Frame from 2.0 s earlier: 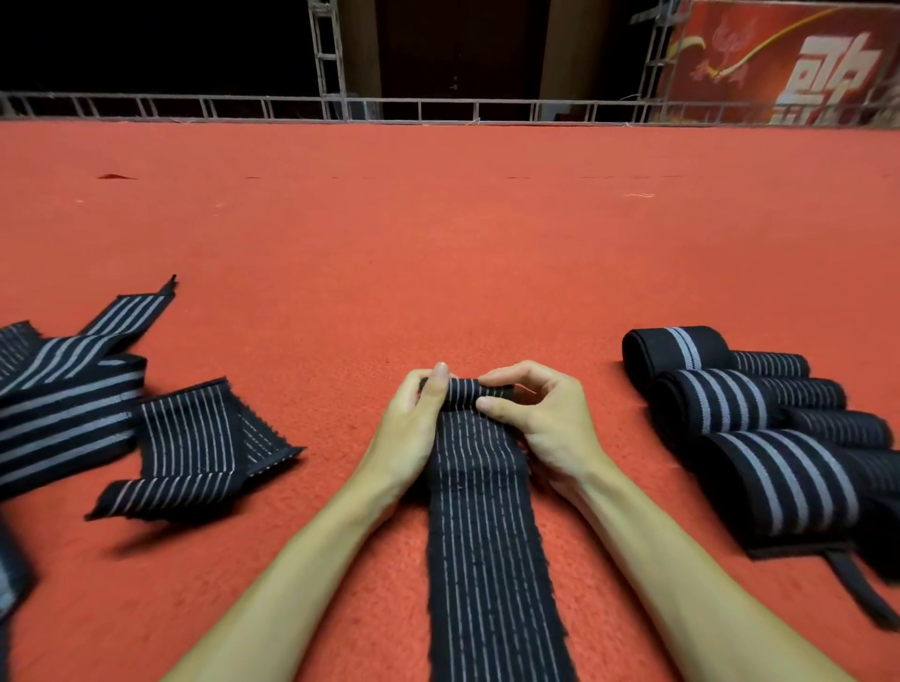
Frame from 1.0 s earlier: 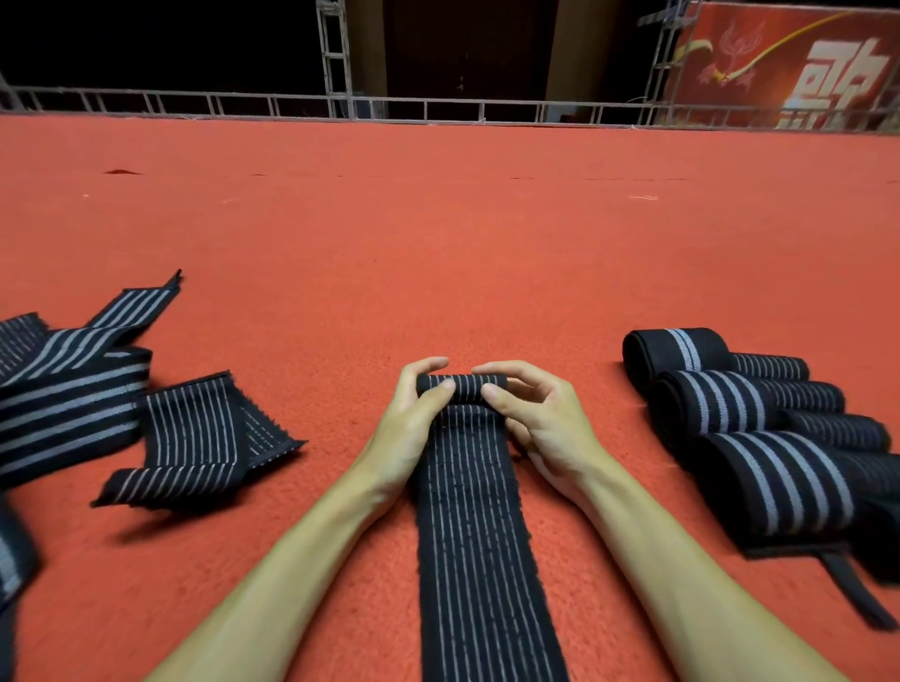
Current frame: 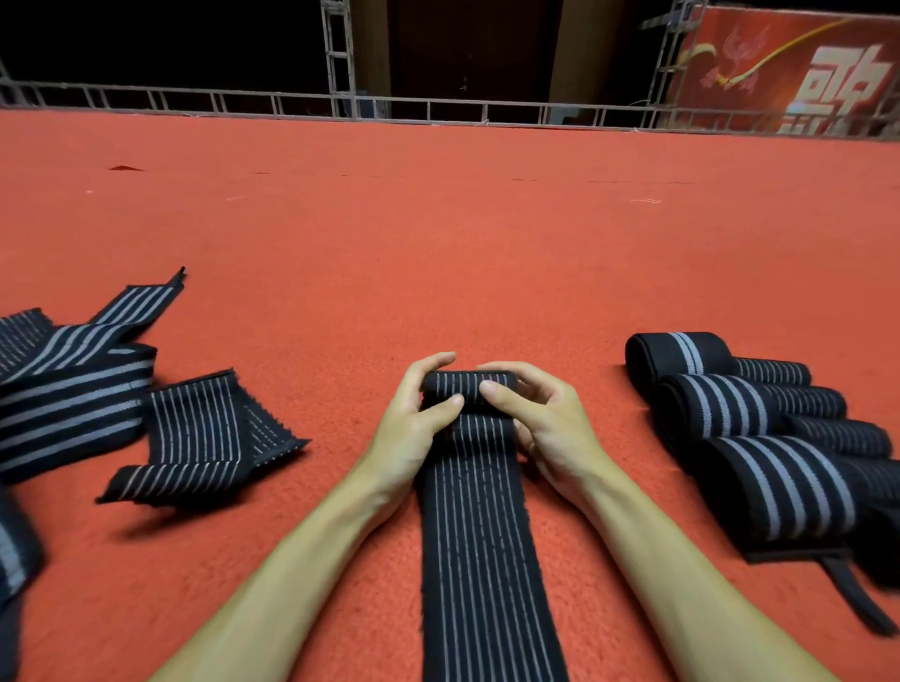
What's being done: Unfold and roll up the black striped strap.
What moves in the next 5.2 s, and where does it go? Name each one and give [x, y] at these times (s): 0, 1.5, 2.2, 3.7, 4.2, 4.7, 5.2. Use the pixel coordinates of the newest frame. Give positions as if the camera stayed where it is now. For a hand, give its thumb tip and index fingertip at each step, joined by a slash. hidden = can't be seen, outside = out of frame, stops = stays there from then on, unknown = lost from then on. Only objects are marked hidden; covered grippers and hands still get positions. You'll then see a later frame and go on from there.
black pinstriped strap: [478, 499] [477, 452] [474, 431] [469, 427] [789, 586] [843, 593] [895, 600]
left hand: [469, 395]/[465, 353] [456, 374]/[458, 372] [468, 414]/[474, 358] [453, 441]/[443, 402] [723, 595]/[713, 545] [805, 586]/[756, 534] [502, 543]/[515, 501]
right hand: [477, 390]/[472, 373] [488, 428]/[491, 390] [481, 380]/[477, 375] [491, 431]/[490, 392] [827, 576]/[808, 513] [866, 586]/[881, 550] [629, 504]/[598, 457]

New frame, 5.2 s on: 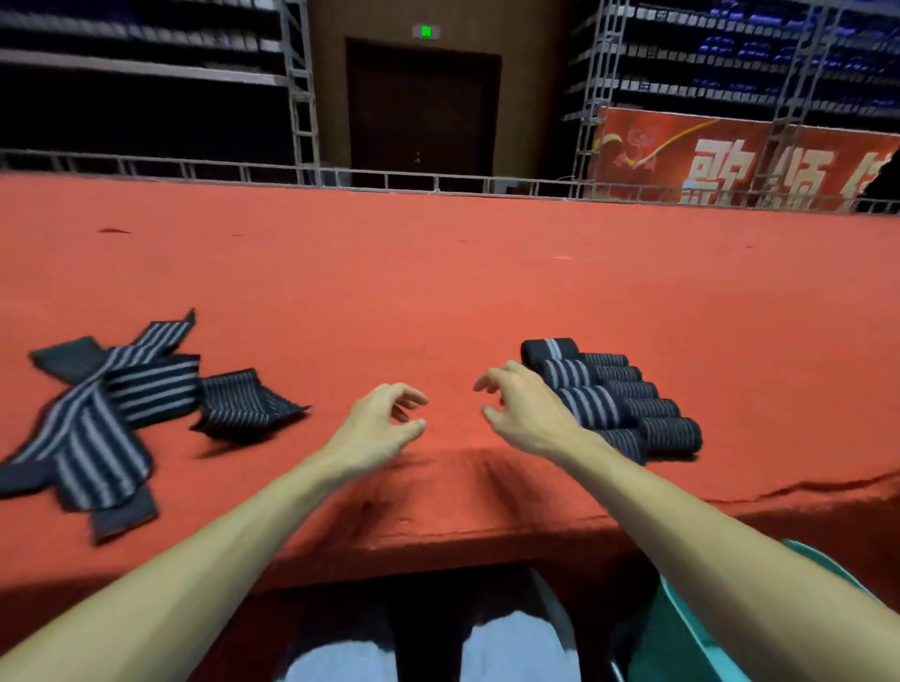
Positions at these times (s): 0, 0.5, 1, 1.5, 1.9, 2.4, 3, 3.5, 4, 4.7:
black pinstriped strap: [243, 405] [243, 405] [243, 408] [386, 397] [411, 352] [473, 419] [442, 465] [444, 483] stops
left hand: [421, 425]/[429, 407] [237, 428]/[236, 415] [240, 428]/[244, 421] [319, 404]/[323, 405] [413, 341]/[430, 330] [462, 363]/[476, 365] [429, 419]/[428, 400] [384, 408]/[400, 395] [42, 399]/[67, 386] outside/[3, 411]
right hand: [486, 404]/[474, 387] [283, 399]/[301, 402] [289, 416]/[302, 408] [437, 321]/[444, 305] [441, 221]/[441, 207] [462, 259]/[466, 260] [432, 373]/[429, 367] [406, 360]/[389, 348] [204, 370]/[199, 362] [47, 372]/[71, 368]

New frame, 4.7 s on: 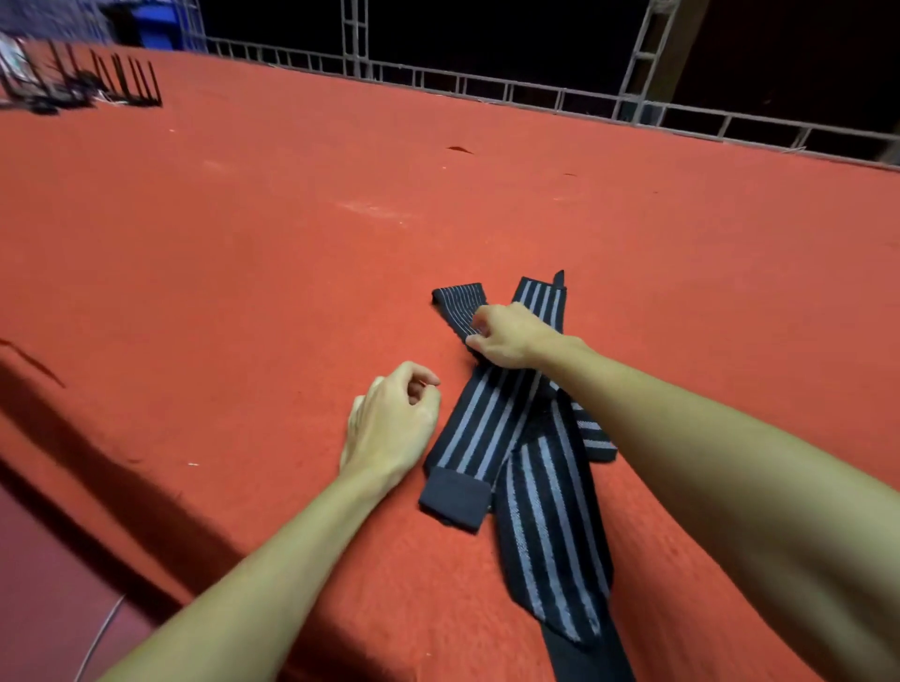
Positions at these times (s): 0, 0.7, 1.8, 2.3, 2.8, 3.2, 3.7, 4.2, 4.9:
black pinstriped strap: [463, 309] [514, 294] outside outside outside hidden hidden outside outside
left hand: [428, 384]/[442, 381] [447, 382]/[450, 383] outside outside/[889, 666] outside unknown
right hand: [466, 333]/[479, 331] [578, 244]/[562, 261] outside outside outside unknown

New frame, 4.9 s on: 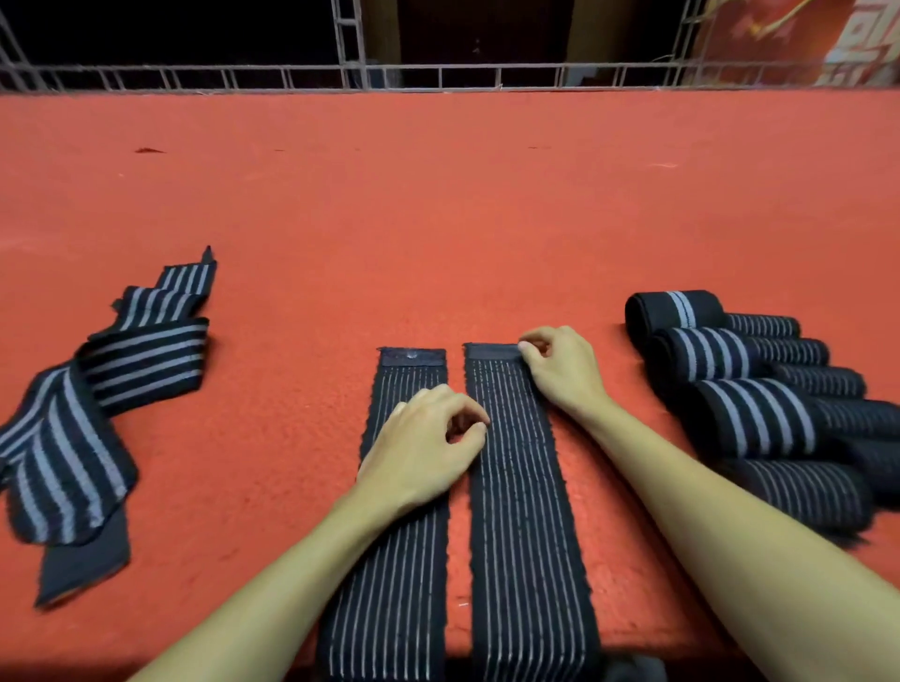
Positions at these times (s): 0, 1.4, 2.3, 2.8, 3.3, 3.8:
black pinstriped strap: [523, 499] [401, 629] [412, 464] [404, 474] [387, 580] [500, 500]
black pinstriped strap: [398, 541] [398, 541] [419, 477] [412, 481] [409, 526] [498, 482]
left hand: [481, 420]/[491, 421] [391, 508]/[406, 489] [396, 343]/[395, 347] [393, 351]/[391, 348] [405, 323]/[431, 340] [459, 310]/[467, 309]
right hand: [521, 349]/[518, 348] [465, 359]/[459, 345] [435, 350]/[431, 349] [437, 349]/[430, 344] [457, 315]/[439, 297] [497, 282]/[483, 316]

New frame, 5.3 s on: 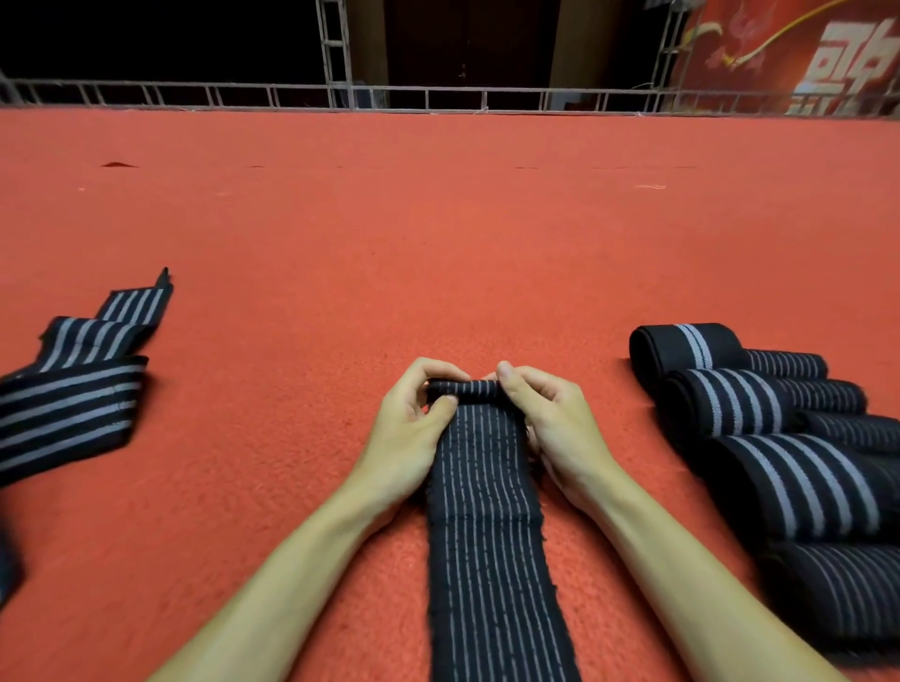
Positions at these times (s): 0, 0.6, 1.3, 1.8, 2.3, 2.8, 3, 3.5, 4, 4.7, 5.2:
black pinstriped strap: [487, 520] [492, 516] [490, 510] [491, 512] [491, 514] [491, 510] [491, 508] [490, 512] [484, 477] [478, 447] [475, 427]
black pinstriped strap: [487, 523] [493, 519] [490, 514] [490, 516] [490, 519] [492, 515] [492, 513] [490, 518] [485, 479] [478, 449] [475, 428]
left hand: [456, 395]/[471, 382] [455, 372]/[475, 391] [459, 400]/[468, 372] [460, 382]/[467, 373] [460, 403]/[466, 382] [470, 380]/[470, 372] [464, 392]/[460, 364] [467, 425]/[469, 388] [468, 384]/[467, 377] [457, 422]/[471, 383] [463, 389]/[459, 368]
right hand: [487, 368]/[476, 394] [483, 404]/[484, 386] [488, 376]/[477, 386] [485, 412]/[485, 391] [482, 381]/[473, 392] [484, 419]/[489, 389] [481, 417]/[486, 385] [485, 378]/[473, 394] [485, 419]/[487, 375] [478, 390]/[480, 388] [483, 423]/[496, 382]

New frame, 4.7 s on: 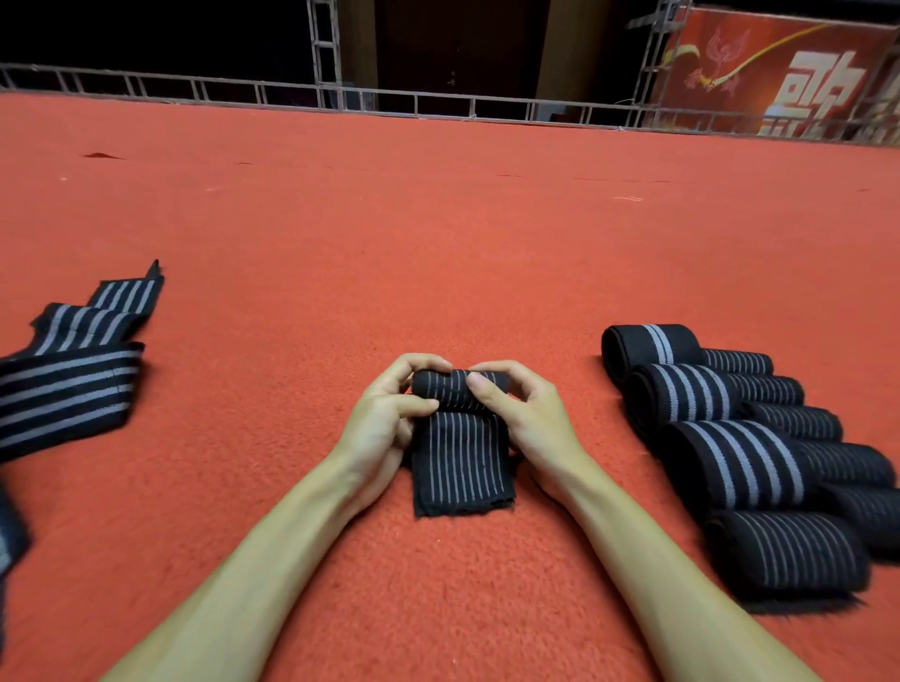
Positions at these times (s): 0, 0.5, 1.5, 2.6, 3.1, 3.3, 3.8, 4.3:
black pinstriped strap: [461, 433] [459, 415] [459, 387] [634, 517] [641, 510] stops
black pinstriped strap: [461, 433] [459, 415] [459, 387] [634, 517] [641, 510] stops
black strap with wide grey stripes: [65, 398] [65, 398] [65, 398] [65, 398] [65, 398] [65, 398] [111, 456] [200, 449]
left hand: [443, 406]/[456, 370] [449, 376]/[445, 358] [447, 399]/[432, 356] [618, 545]/[600, 470] [137, 479]/[173, 445] outside [4, 507]/outside [99, 481]/[81, 442]
right hand: [462, 378]/[464, 376] [466, 408]/[479, 370] [471, 393]/[481, 359] [648, 455]/[631, 437] [320, 481]/[318, 457] [162, 506]/[169, 484] [28, 499]/[60, 506] [159, 456]/[139, 473]

